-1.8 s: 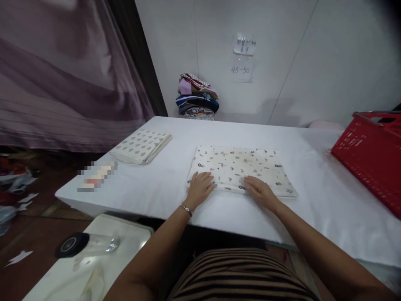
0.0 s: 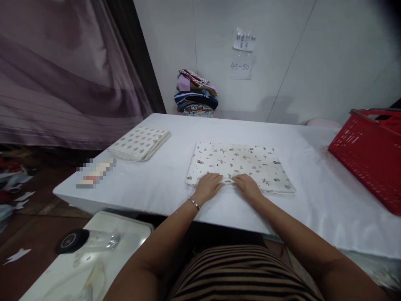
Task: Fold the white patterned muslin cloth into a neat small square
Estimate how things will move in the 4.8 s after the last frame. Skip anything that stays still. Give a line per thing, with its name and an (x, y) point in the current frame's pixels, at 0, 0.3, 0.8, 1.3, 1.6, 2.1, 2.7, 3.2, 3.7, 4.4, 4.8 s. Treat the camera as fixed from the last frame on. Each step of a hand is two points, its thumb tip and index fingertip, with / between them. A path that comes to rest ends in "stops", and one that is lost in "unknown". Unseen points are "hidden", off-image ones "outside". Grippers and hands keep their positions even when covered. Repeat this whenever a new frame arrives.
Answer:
left hand: (224, 185)/(224, 178) (222, 180)/(224, 180) (214, 182)/(223, 179) (211, 184)/(222, 179) (210, 184)/(222, 179) (202, 183)/(210, 179) (194, 188)/(204, 179) (201, 187)/(205, 179) (230, 184)/(232, 178) (230, 185)/(233, 177) (230, 193)/(234, 182)
right hand: (236, 182)/(230, 180) (236, 183)/(230, 179) (248, 184)/(236, 177) (242, 185)/(235, 179) (248, 185)/(236, 178) (249, 189)/(240, 181) (250, 189)/(243, 180) (289, 195)/(287, 182) (281, 188)/(276, 184) (289, 192)/(279, 184) (279, 199)/(273, 186)

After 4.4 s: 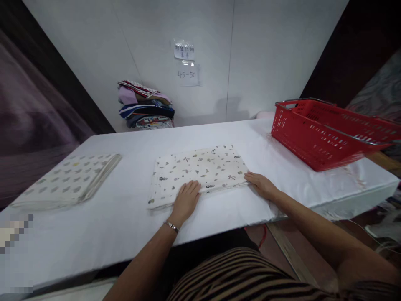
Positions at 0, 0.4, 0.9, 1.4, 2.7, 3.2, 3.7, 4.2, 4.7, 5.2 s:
white patterned muslin cloth: (199, 172) (202, 173) (205, 174) (202, 173) (210, 170) (218, 164) (220, 165) (223, 164) stops
left hand: (199, 195)/(201, 186) (200, 203)/(202, 190) (161, 203)/(166, 204) (156, 194)/(149, 193) (179, 162)/(181, 161) (243, 176)/(240, 168) (222, 177)/(218, 168) (228, 181)/(225, 174) (226, 184)/(226, 176) (207, 183)/(212, 175)
right hand: (251, 182)/(243, 177) (245, 191)/(238, 181) (212, 196)/(205, 185) (195, 189)/(194, 176) (196, 168)/(195, 165) (236, 154)/(225, 163) (229, 158)/(228, 159) (236, 159)/(239, 162) (238, 161)/(244, 163) (236, 169)/(240, 171)

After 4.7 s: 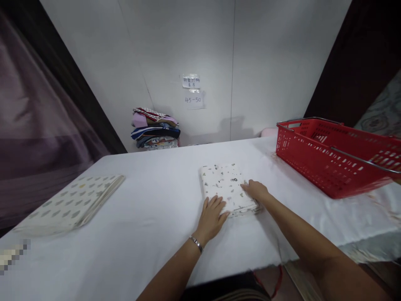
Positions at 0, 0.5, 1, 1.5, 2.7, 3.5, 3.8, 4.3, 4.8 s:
white patterned muslin cloth: (226, 189) (225, 190) (218, 192) stops
left hand: (227, 213)/(227, 203) (207, 211)/(213, 201) (206, 219)/(211, 208) (225, 219)/(226, 216) (231, 221)/(231, 221) (233, 226)/(233, 220) (233, 222)/(233, 218) (234, 226)/(236, 226) (198, 217)/(199, 208)
right hand: (242, 185)/(248, 186) (239, 194)/(245, 196) (241, 207)/(236, 205) (235, 214)/(229, 217) (240, 223)/(239, 224) (241, 224)/(238, 224) (241, 223)/(237, 220) (238, 221)/(234, 213) (235, 229)/(227, 221)

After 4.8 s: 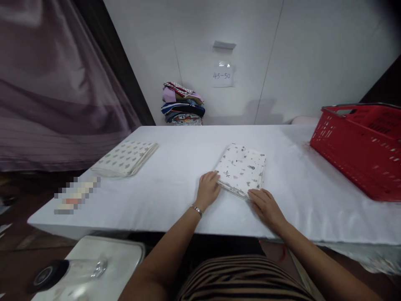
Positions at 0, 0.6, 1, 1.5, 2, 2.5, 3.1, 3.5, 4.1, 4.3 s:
white patterned muslin cloth: (242, 169) (241, 169) (241, 169) (238, 169) (231, 169) (231, 170) stops
left hand: (220, 185)/(222, 178) (214, 180)/(216, 172) (218, 180)/(216, 170) (209, 179)/(215, 171) (200, 176)/(206, 170) (218, 180)/(221, 172) (227, 189)/(229, 180) (226, 188)/(229, 180) (232, 189)/(236, 183) (233, 189)/(238, 183)
right hand: (254, 201)/(247, 194) (253, 201)/(248, 192) (254, 202)/(247, 192) (252, 199)/(244, 194) (241, 201)/(232, 196) (236, 206)/(227, 195) (258, 162)/(256, 161) (256, 161)/(259, 156) (260, 161)/(258, 159) (260, 161)/(257, 160)

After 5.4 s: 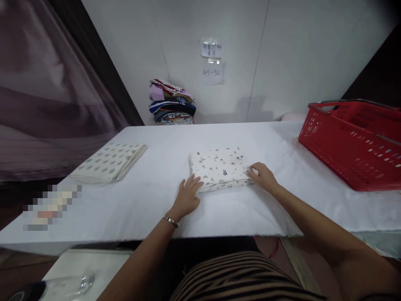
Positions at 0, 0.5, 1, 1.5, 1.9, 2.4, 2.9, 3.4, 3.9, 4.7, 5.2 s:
left hand: (195, 196)/(204, 183) (213, 186)/(216, 183) (216, 184)/(218, 185) (217, 186)/(218, 183) (217, 186)/(218, 183) (216, 185)/(219, 184) (216, 186)/(220, 183) (217, 188)/(221, 184) (216, 189)/(220, 185) (212, 173)/(211, 169) (212, 174)/(208, 168)
right hand: (247, 172)/(248, 171) (237, 179)/(232, 179) (239, 180)/(233, 181) (236, 181)/(233, 181) (238, 180)/(234, 181) (238, 181)/(231, 178) (239, 183)/(232, 179) (239, 183)/(231, 179) (237, 185)/(231, 177) (227, 164)/(228, 157) (227, 160)/(230, 153)

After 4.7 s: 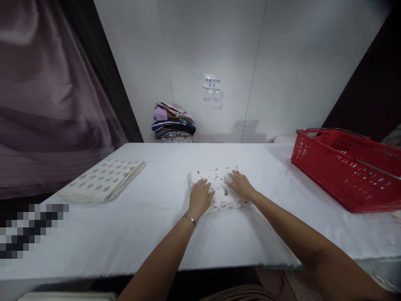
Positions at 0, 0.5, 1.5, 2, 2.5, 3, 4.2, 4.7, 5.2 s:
left hand: (213, 194)/(212, 189) (213, 195)/(208, 187) (203, 183)/(200, 178) (194, 173)/(192, 178) (194, 178)/(192, 183) (195, 188)/(193, 192) (201, 202)/(196, 208) (197, 207)/(194, 212) (198, 203)/(195, 200)

